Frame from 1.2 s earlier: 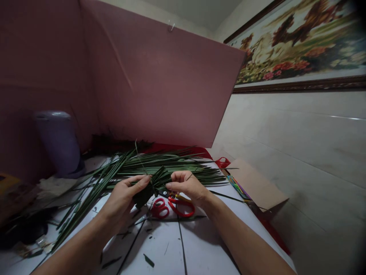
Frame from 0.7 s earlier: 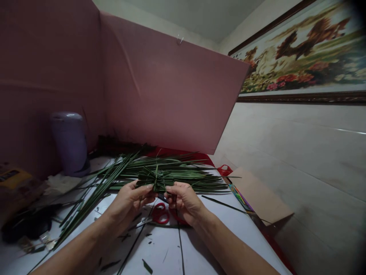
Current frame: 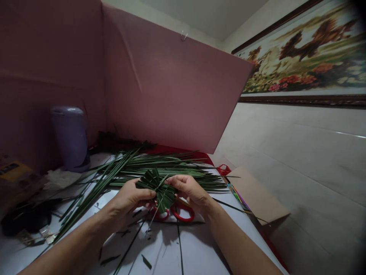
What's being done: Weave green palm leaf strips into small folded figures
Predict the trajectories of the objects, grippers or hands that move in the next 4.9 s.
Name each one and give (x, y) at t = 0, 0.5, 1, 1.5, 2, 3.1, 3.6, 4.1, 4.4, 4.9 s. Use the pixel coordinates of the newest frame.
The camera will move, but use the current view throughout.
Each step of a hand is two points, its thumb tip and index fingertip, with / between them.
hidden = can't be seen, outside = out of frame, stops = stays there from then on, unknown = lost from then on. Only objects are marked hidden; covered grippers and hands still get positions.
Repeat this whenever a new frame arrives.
folded green palm leaf figure: (157, 189) (165, 181) (161, 183) (159, 183) (160, 188) (158, 195) (159, 192) stops
left hand: (157, 194)/(156, 188) (154, 177)/(151, 175) (160, 187)/(161, 187) (158, 183)/(156, 187) (159, 187)/(155, 189) (157, 184)/(157, 188) (159, 188)/(159, 184) (159, 185)/(156, 188) (159, 184)/(159, 185) (159, 185)/(158, 185)
right hand: (173, 177)/(168, 184) (170, 178)/(172, 180) (167, 184)/(169, 182) (171, 176)/(174, 176) (161, 189)/(163, 187) (159, 193)/(160, 195) (161, 190)/(160, 189) (160, 190)/(161, 193) stops

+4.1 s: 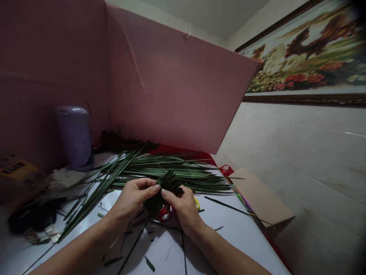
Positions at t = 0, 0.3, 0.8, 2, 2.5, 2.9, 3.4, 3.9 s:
folded green palm leaf figure: (162, 191) (162, 191) (162, 191) (159, 194) (161, 192) (160, 192) (155, 191) (153, 190)
left hand: (162, 185)/(159, 188) (162, 184)/(162, 185) (162, 185)/(161, 185) (160, 188)/(157, 188) (160, 185)/(159, 187) (160, 186)/(159, 186) (133, 161)/(130, 159) (94, 138)/(69, 131)
right hand: (163, 191)/(164, 194) (163, 191)/(162, 192) (163, 192)/(163, 195) (159, 195)/(158, 190) (161, 193)/(160, 190) (161, 192)/(162, 192) (167, 188)/(169, 181) (164, 195)/(161, 191)

